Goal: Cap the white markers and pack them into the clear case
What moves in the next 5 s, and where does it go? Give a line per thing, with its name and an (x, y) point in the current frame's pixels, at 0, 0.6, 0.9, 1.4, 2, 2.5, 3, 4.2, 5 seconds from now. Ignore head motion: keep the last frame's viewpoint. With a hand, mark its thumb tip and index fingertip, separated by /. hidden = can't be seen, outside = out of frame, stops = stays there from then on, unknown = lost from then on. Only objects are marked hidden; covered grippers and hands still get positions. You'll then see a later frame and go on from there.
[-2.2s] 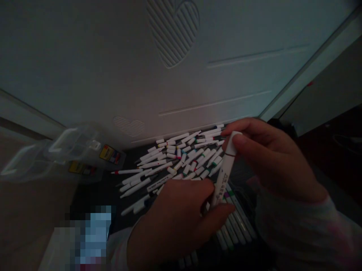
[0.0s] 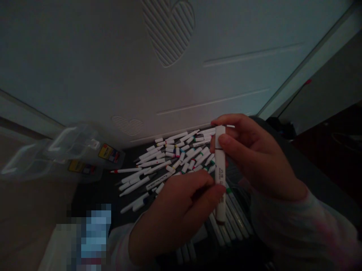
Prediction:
white marker with thin dark red band: (221, 175) (220, 175) (219, 177) (224, 183) (200, 209) (194, 225) (193, 222) (193, 220) (194, 217)
left hand: (222, 188)/(207, 208) (220, 192)/(227, 179) (219, 192)/(226, 182) (202, 182)/(204, 168) (183, 244)/(184, 217) (191, 252)/(185, 214) (181, 221)/(183, 212) (184, 225)/(188, 216) (193, 235)/(198, 225)
right hand: (218, 139)/(211, 127) (219, 142)/(214, 131) (221, 139)/(216, 134) (219, 141)/(215, 138) (193, 175)/(189, 177) (183, 196)/(184, 196) (186, 195)/(188, 197) (187, 198)/(186, 193) (188, 198)/(186, 193)

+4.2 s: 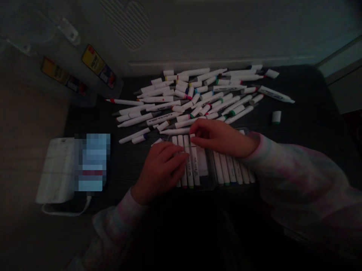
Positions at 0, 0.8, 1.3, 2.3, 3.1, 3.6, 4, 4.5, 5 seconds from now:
left hand: (182, 163)/(189, 157) (191, 173)/(197, 166) (192, 170)/(197, 164) (186, 164)/(190, 154) (184, 167)/(184, 147) (184, 172)/(183, 146) (148, 146)/(151, 140) (140, 145)/(140, 138) (126, 137)/(129, 132)
right hand: (192, 141)/(191, 136) (193, 142)/(191, 137) (193, 140)/(191, 138) (198, 137)/(192, 136) stops

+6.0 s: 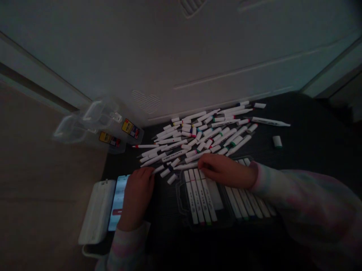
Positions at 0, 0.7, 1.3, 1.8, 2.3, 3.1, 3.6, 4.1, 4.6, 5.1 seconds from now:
white marker with wide black band: (157, 169) (185, 121) outside (269, 107) (235, 128) (222, 139) (217, 142) (217, 141) (223, 134) (227, 130)
left hand: (152, 176)/(155, 171) (187, 140)/(185, 129) (166, 102)/(169, 106) unknown
right hand: (205, 170)/(201, 172) (212, 142)/(199, 130) outside/(351, 38) (260, 107)/(265, 120) (227, 133)/(230, 138) (216, 145)/(219, 150) (217, 148)/(212, 146) (221, 146)/(215, 145) (218, 141)/(215, 138) (221, 137)/(219, 133)

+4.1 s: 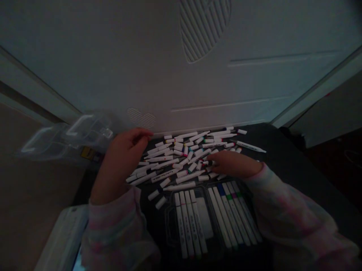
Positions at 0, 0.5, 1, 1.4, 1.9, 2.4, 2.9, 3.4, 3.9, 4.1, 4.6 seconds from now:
white marker with wide black band: (209, 163) (214, 157) (218, 154) (218, 153) (218, 152) (219, 151) (221, 150) (225, 148) (227, 147) (228, 146) (216, 149)
left hand: (147, 138)/(153, 138) (158, 148)/(161, 145) (159, 148)/(161, 148) (160, 150)/(163, 146) (161, 152)/(164, 148) (160, 149)/(163, 147) (156, 150)/(159, 149) (186, 160)/(186, 159) (195, 167)/(194, 168) (199, 170)/(200, 169) (188, 157)/(186, 158)
right hand: (212, 167)/(206, 165) (210, 163)/(206, 159) (212, 159)/(210, 154) (212, 159)/(211, 154) (213, 158)/(211, 154) (214, 157)/(213, 155) (215, 156)/(214, 154) (219, 154)/(218, 154) (220, 153)/(218, 152) (221, 152)/(219, 152) (212, 153)/(211, 154)

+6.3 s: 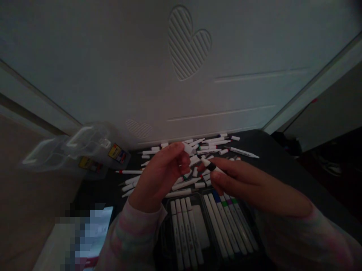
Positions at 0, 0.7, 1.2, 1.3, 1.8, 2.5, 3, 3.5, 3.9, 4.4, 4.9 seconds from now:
white marker with wide black band: (215, 169) (211, 169) (217, 164) (218, 164) (225, 159) (199, 219) (197, 217) (202, 227) (204, 226) (206, 231) (207, 226)
white marker cap with black rim: (205, 162) (199, 164) (211, 157) (214, 155) (227, 147) (201, 186) (203, 196) (213, 198) (214, 197) (212, 196) (210, 197)
left hand: (185, 146)/(185, 155) (196, 168)/(198, 161) (209, 179)/(216, 175) (212, 181)/(215, 174) (188, 157)/(188, 150) (188, 191)/(188, 185) (202, 245)/(201, 235) (213, 254)/(199, 214) (210, 243)/(197, 211) (212, 251)/(202, 222) (210, 242)/(208, 222)
right hand: (210, 175)/(215, 189) (206, 177)/(195, 174) (203, 174)/(204, 188) (204, 173)/(207, 189) (229, 130)/(223, 154) (197, 177)/(196, 187) (206, 191)/(198, 190) (219, 191)/(222, 191) (220, 191)/(230, 191) (217, 188)/(227, 187) (211, 191)/(216, 190)

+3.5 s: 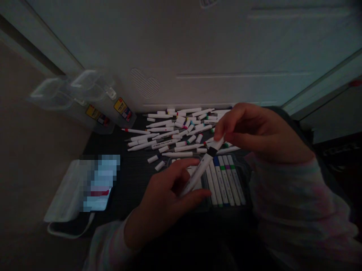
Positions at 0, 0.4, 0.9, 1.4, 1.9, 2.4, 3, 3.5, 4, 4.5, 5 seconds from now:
white marker with wide black band: (200, 169) (202, 169) (204, 173) (205, 170) (207, 165) (223, 144) (236, 139) (229, 151) (227, 152) (196, 154) (177, 161)
white marker cap with black rim: (217, 143) (218, 143) (217, 143) (213, 145) (210, 142) (229, 123) (240, 121) (228, 131) (225, 132) (201, 135) (174, 140)
left hand: (207, 191)/(198, 163) (204, 185)/(197, 160) (206, 191)/(201, 169) (205, 183)/(205, 172) (188, 178)/(188, 171) (179, 184)/(179, 178) (187, 184)/(187, 178) (188, 181)/(185, 177) (190, 179)/(187, 177) (199, 159)/(196, 162) (182, 164)/(184, 168)
right hand: (224, 137)/(228, 136) (226, 138)/(238, 135) (222, 136)/(235, 132) (216, 140)/(222, 137) (206, 138)/(209, 134) (229, 117)/(235, 115) (242, 113)/(243, 112) (228, 125)/(224, 123) (225, 125)/(221, 124) (206, 127)/(207, 126) (227, 142)/(221, 146)

